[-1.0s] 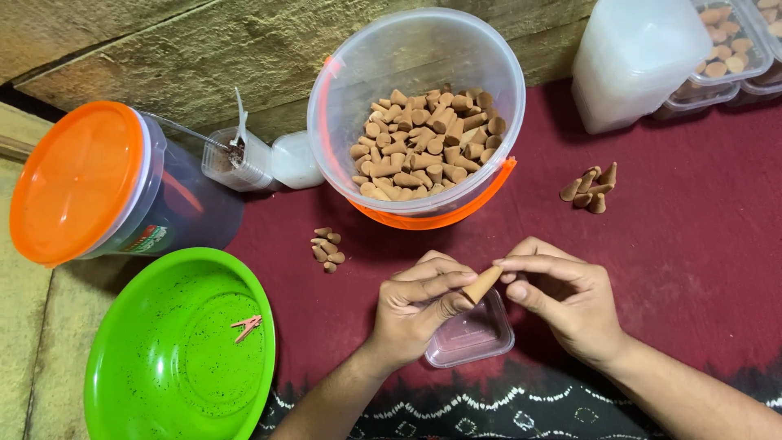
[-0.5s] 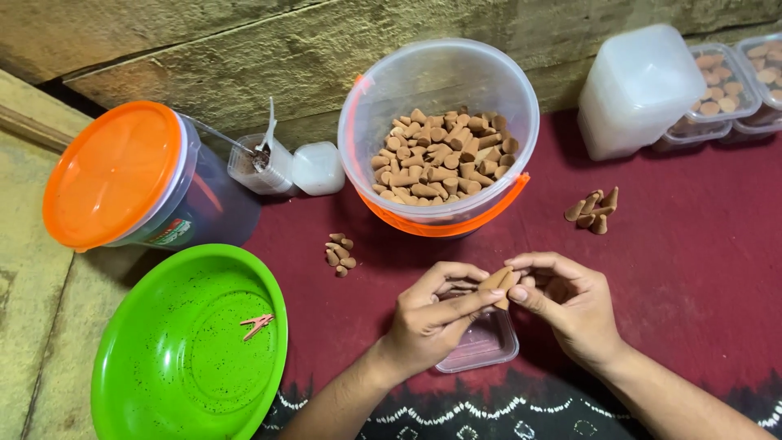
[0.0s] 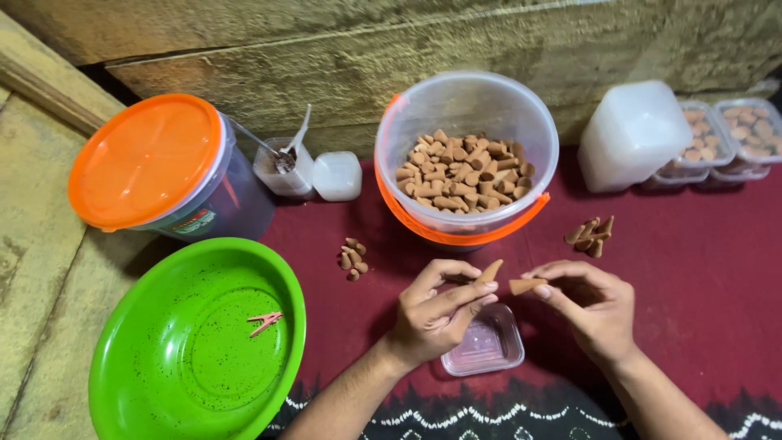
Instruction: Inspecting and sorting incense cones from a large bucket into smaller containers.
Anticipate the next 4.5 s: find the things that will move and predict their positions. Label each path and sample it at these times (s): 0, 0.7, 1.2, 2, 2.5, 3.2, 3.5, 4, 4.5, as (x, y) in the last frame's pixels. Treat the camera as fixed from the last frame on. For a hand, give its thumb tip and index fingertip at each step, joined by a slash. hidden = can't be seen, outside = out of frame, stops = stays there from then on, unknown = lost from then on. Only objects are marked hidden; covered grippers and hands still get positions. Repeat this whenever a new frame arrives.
clear bucket with orange handle: (466, 159) (466, 159) (466, 159) (474, 174) (481, 181) (478, 198) (472, 210) (479, 213) (477, 203)
brown incense cone: (489, 273) (390, 235) (388, 238) (428, 79) (432, 76) hidden hidden hidden hidden
left hand: (489, 294)/(491, 281) (392, 248)/(390, 244) (379, 252)/(394, 237) (414, 104)/(434, 81) (418, 106)/(439, 87) (391, 146)/(404, 137) (371, 158)/(386, 144) (378, 164)/(389, 148) (389, 159)/(400, 140)
right hand: (536, 289)/(540, 279) (469, 149)/(466, 135) (466, 164)/(468, 158) (494, 215)/(504, 205) (497, 217)/(495, 211) (477, 228)/(476, 224) (481, 238)/(469, 236) (420, 272)/(434, 265) (430, 258)/(451, 261)

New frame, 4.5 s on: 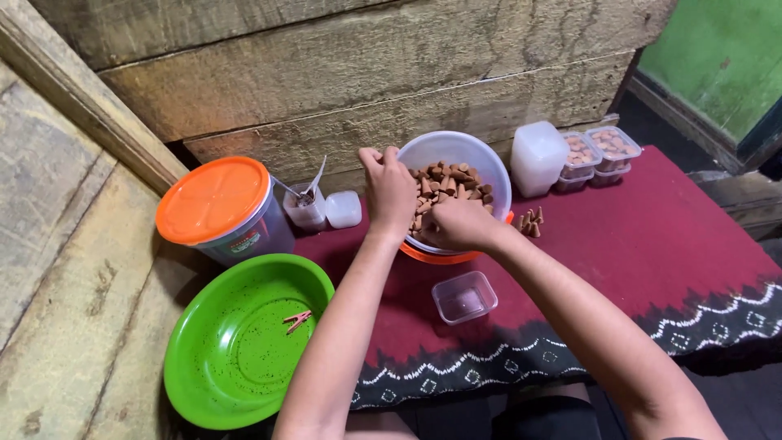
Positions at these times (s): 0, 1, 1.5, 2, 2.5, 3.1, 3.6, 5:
clear bucket with orange handle: (448, 196) (429, 185) (427, 177) stops
brown incense cone: hidden hidden (425, 230) (451, 239) (456, 241) (454, 242) (453, 243) (427, 237)
brown incense cone: hidden (498, 210) (480, 237) (466, 250) (463, 250) (460, 251) (459, 251) hidden
left hand: (392, 168)/(398, 157) (372, 159)/(375, 145) (425, 238)/(419, 232) (458, 248)/(444, 243) (461, 247)/(451, 245) (459, 249)/(450, 246) (458, 249)/(448, 247) (428, 244)/(419, 246)
right hand: (424, 236)/(438, 238) (506, 205)/(507, 199) (482, 238)/(490, 227) (473, 253)/(472, 246) (465, 256)/(466, 250) (463, 255)/(464, 251) (463, 254)/(465, 252) (427, 160)/(428, 153)

